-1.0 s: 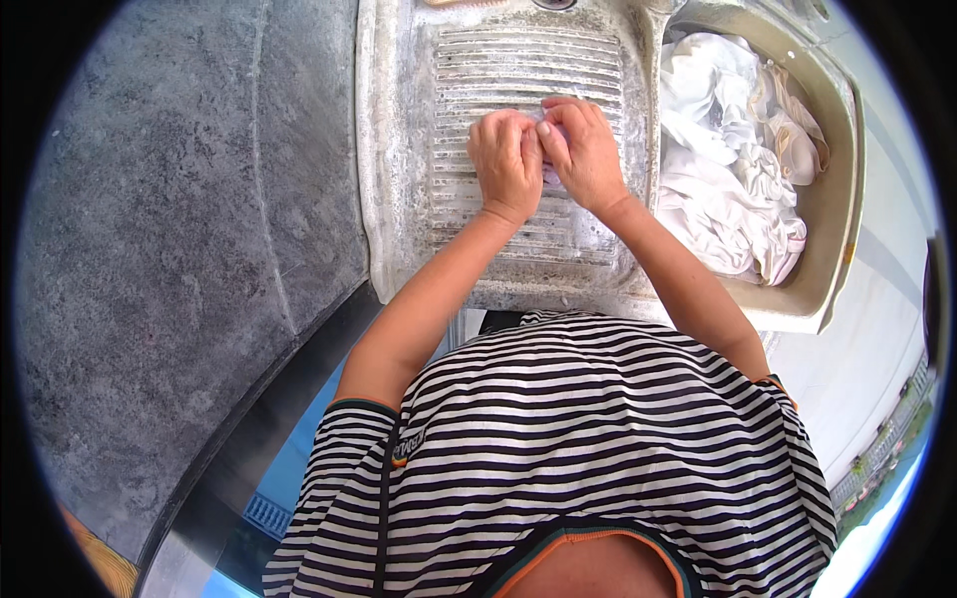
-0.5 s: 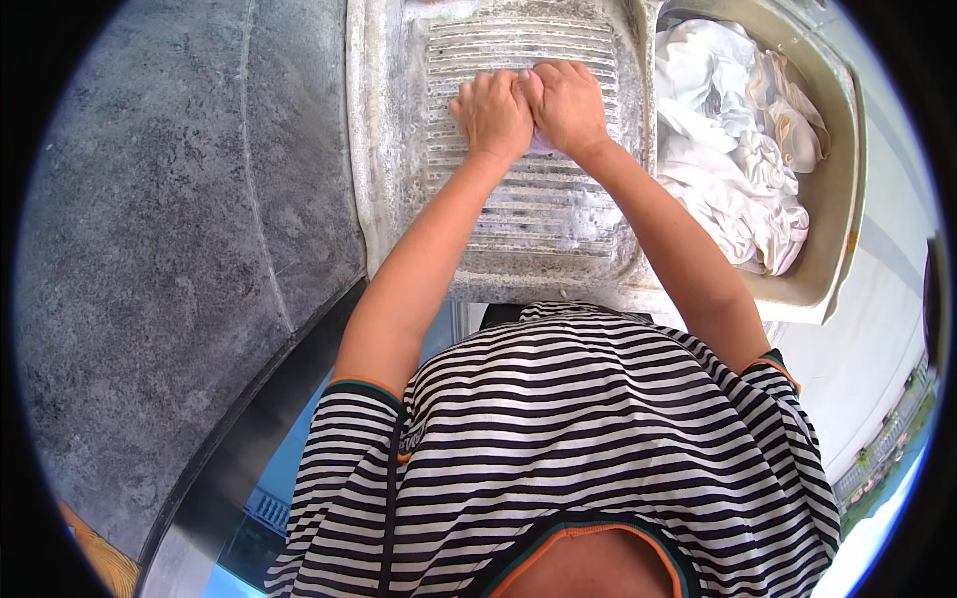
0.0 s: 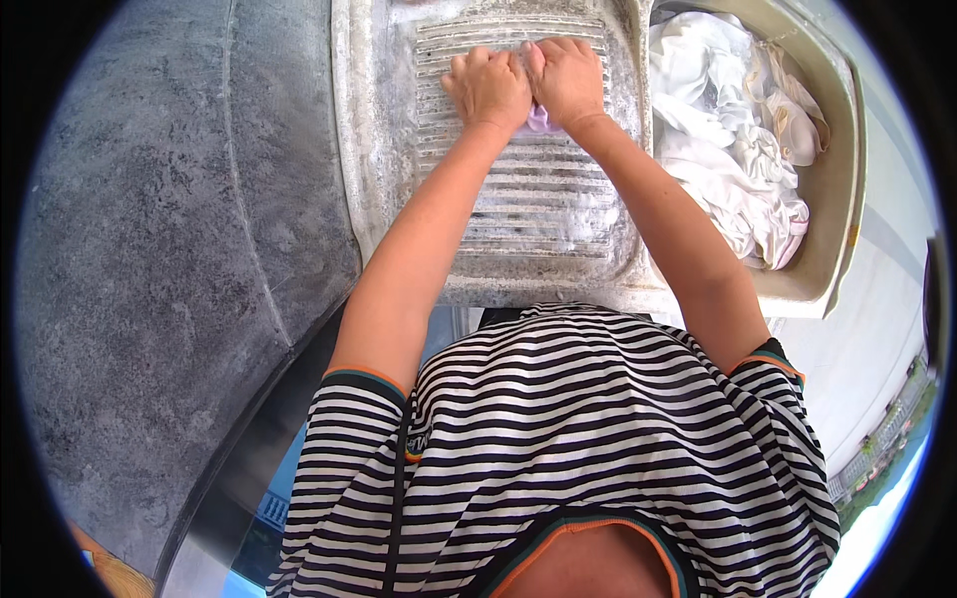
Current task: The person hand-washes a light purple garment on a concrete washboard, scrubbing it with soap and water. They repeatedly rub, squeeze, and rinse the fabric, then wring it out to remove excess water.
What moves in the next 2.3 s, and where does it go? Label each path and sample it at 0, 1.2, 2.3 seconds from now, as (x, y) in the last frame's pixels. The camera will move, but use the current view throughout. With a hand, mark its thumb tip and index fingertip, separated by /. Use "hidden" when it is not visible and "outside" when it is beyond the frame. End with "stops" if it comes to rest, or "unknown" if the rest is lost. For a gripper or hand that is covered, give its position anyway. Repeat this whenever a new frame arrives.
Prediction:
light purple garment: (537, 108) (551, 154) hidden
left hand: (517, 59)/(512, 67) (556, 137)/(545, 135) (556, 130)/(550, 147)
right hand: (530, 50)/(538, 58) (550, 135)/(561, 137) (562, 127)/(563, 140)

